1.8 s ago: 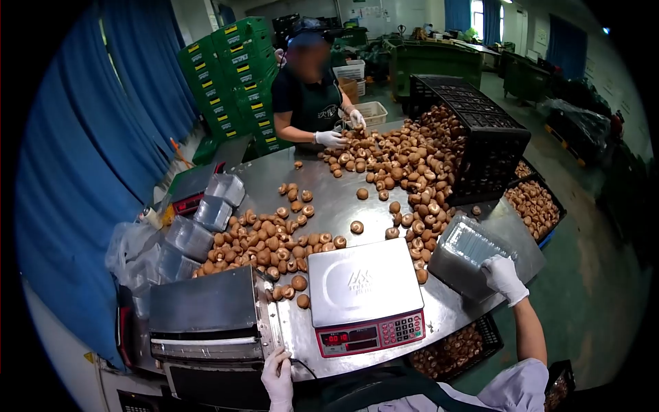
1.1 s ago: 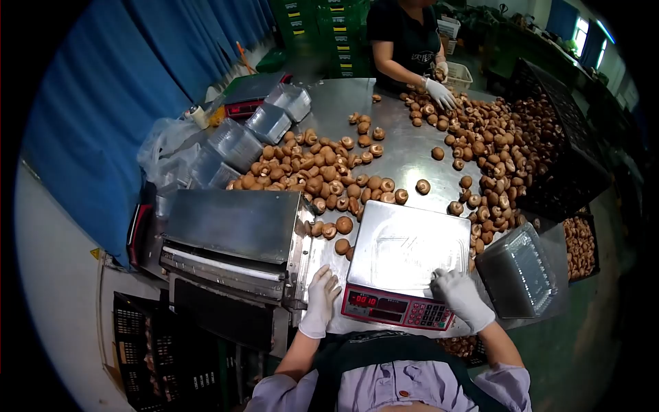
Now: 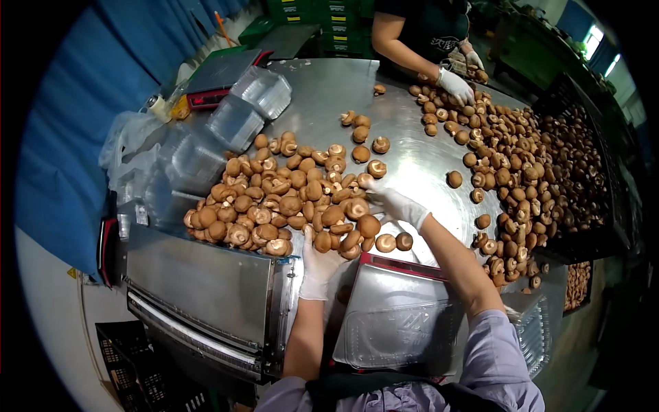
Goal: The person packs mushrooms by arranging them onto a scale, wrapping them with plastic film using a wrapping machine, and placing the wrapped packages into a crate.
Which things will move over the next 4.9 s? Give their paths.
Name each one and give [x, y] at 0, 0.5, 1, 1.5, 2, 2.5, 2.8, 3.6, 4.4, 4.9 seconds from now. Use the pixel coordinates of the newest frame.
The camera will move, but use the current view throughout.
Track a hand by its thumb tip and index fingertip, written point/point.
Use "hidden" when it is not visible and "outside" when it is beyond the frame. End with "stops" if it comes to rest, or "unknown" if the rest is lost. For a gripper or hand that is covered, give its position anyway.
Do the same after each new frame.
handful of brown mushrooms: [347, 227] [339, 239] [344, 238] [399, 287] [418, 343] [415, 345] [415, 345] [416, 329] [415, 328] [416, 334]
left hand: [303, 227]/[336, 217] [309, 226]/[331, 219] [325, 225]/[341, 227] [382, 278]/[391, 262] [400, 349]/[402, 321] [383, 346]/[375, 310] [327, 284]/[330, 262] [407, 349]/[414, 319] [406, 345]/[410, 319] [389, 328]/[391, 304]
right hand: [369, 180]/[359, 189] [329, 216]/[325, 200] [341, 238]/[337, 208] [400, 298]/[411, 242] [421, 353]/[443, 327] [487, 314]/[495, 283] [571, 266]/[565, 231] [450, 328]/[453, 311] [437, 329]/[444, 314] [454, 331]/[466, 314]

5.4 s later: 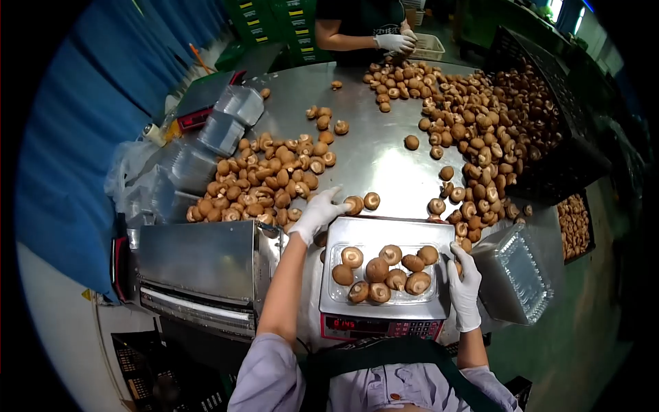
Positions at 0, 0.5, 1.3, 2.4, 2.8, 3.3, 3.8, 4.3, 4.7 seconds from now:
large brown mushroom: hidden [338, 181] [370, 272] [356, 279] stops
left hand: [351, 208]/[339, 185] [349, 190]/[343, 176] [354, 302]/[343, 271] [335, 292]/[337, 276] [307, 279]/[306, 265] [351, 280]/[347, 256] [364, 275]/[353, 249] [322, 266]/[330, 252] [315, 276]/[308, 258]
right hand: [450, 263]/[454, 247] [452, 265]/[457, 248] [370, 287]/[374, 259] [366, 283]/[362, 273] [413, 275]/[411, 267] [441, 278]/[442, 269] [394, 285]/[400, 267] [401, 287]/[407, 266] [412, 283]/[419, 263]

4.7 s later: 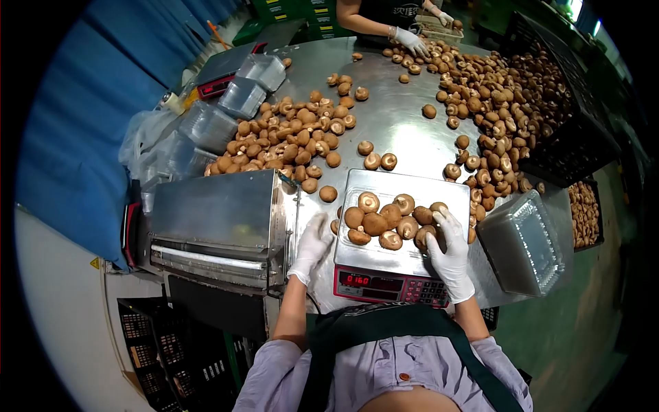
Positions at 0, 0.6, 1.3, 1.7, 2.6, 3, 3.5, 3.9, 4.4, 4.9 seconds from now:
clear plastic tray: [396, 224] [396, 224] [396, 224] [396, 224] [396, 224] [396, 225] [395, 248] [298, 242] [202, 217] [179, 223]
handful of brown mushrooms: [395, 221] [399, 222] [407, 223] [398, 223] [398, 223] [397, 223] [394, 247] [297, 241] [203, 215] [195, 218]
large brown mushroom: [375, 224] [375, 224] [375, 224] [375, 224] [375, 224] [375, 228] [367, 257] [253, 257] [174, 223] [168, 224]
left hand: [331, 233]/[324, 214] [371, 250]/[369, 222] [392, 232]/[389, 200] [346, 209]/[341, 190] [331, 234]/[329, 221] [340, 238]/[340, 226] [331, 255]/[331, 250] [244, 253]/[245, 248] [178, 222]/[179, 222] [185, 230]/[185, 206]
right hand: [429, 236]/[436, 215] [402, 263]/[401, 236] [551, 187]/[552, 165] [495, 203]/[492, 192] [461, 235]/[461, 228] [449, 241]/[449, 242] [451, 263]/[451, 266] [365, 257]/[368, 259] [238, 223]/[249, 224] [189, 225]/[184, 205]

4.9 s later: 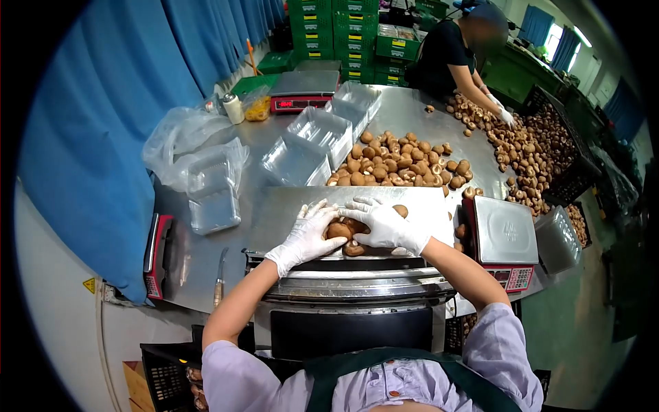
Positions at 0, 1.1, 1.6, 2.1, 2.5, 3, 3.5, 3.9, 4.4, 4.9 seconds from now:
clear plastic tray: [366, 230] [366, 230] [366, 230] [366, 230] [366, 230] [366, 230] [363, 231] [372, 263] [368, 339] [392, 352]
handful of brown mushrooms: [362, 229] [358, 229] [357, 230] [361, 229] [361, 229] [361, 229] [360, 230] [366, 260] [363, 338] [389, 351]
large brown mushroom: [339, 232] [340, 232] [338, 234] [338, 234] [338, 234] [338, 234] [338, 235] [343, 264] [340, 347] [357, 368]
clear plastic wrapping film: hidden hidden hidden [360, 280] [370, 307] [356, 216] [359, 228] [367, 252] [365, 332] [388, 342]
left hand: [342, 243]/[339, 215] [334, 224]/[335, 216] [324, 217]/[327, 212] [287, 285]/[297, 282] [254, 307]/[251, 306] [309, 199]/[310, 180] [293, 216]/[302, 222] [299, 253]/[300, 264] [293, 333]/[298, 342] [361, 369]/[366, 360]
right hand: [357, 236]/[346, 212] [357, 231]/[356, 212] [363, 230]/[360, 213] [426, 276]/[414, 263] [469, 307]/[466, 306] [405, 200]/[403, 179] [425, 211]/[426, 209] [430, 260]/[429, 264] [424, 324]/[424, 322] [425, 327]/[407, 335]

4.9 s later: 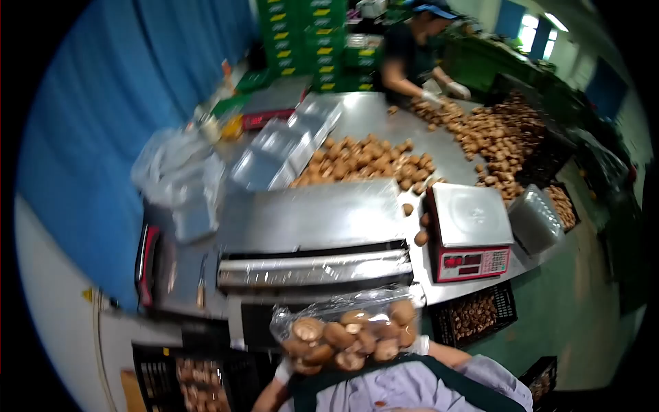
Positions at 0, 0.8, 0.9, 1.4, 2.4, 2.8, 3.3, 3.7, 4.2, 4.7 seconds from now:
clear plastic tray: [350, 336] [352, 353] [349, 350] [214, 377] [207, 395] hidden hidden hidden hidden hidden
handful of brown mushrooms: [350, 337] [353, 352] [350, 349] [215, 377] [206, 395] hidden hidden hidden hidden hidden
large brown mushroom: [319, 353] [329, 374] [329, 373] hidden hidden hidden hidden hidden hidden hidden
clear plastic wrapping film: [348, 328] [353, 348] [350, 345] [212, 372] [207, 395] hidden hidden hidden hidden hidden
small brown mushroom: hidden hidden hidden hidden hidden [422, 238] [422, 238] [422, 238] [421, 238] [394, 252]
left hand: [326, 356]/[332, 348] [304, 336]/[319, 334] [271, 328]/[289, 328] [189, 384]/[199, 384] [246, 363]/[238, 352] [215, 359]/[210, 357] [269, 334]/[261, 329] [441, 277]/[439, 271] [438, 238]/[435, 234] [414, 246]/[406, 241]
right hand: [380, 310]/[365, 319] [343, 334]/[338, 342] [332, 343]/[329, 349] [307, 333]/[303, 331] [298, 336]/[297, 335] [388, 306]/[384, 301] [538, 215]/[541, 209] [540, 219]/[541, 219] stops

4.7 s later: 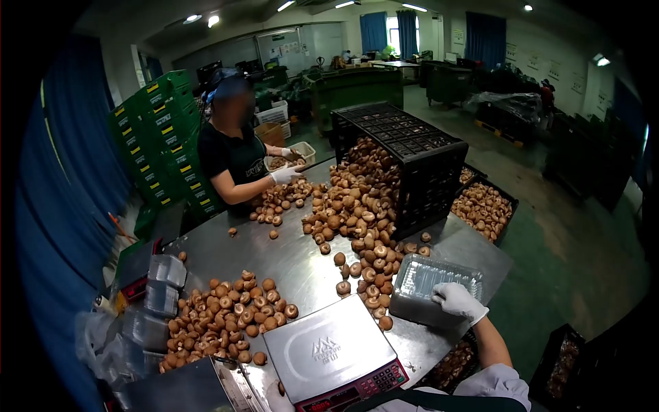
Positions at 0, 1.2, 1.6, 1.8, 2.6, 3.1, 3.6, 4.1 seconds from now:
clear plastic tray: [441, 281] [438, 282] [438, 281] [439, 281] [327, 351] [328, 358] [333, 358] [333, 358]
left hand: [287, 386]/[280, 382] [279, 386]/[280, 381] [278, 383]/[283, 379] [278, 384]/[280, 381] [289, 385]/[278, 375] [271, 378]/[257, 377] [234, 343]/[252, 340] [229, 327]/[246, 321]
right hand: [435, 299]/[438, 299] [435, 300]/[436, 299] [437, 299]/[436, 298] [437, 299]/[436, 298] [349, 366]/[344, 362] [343, 343]/[340, 336] [285, 309]/[285, 284] [269, 309]/[264, 290]

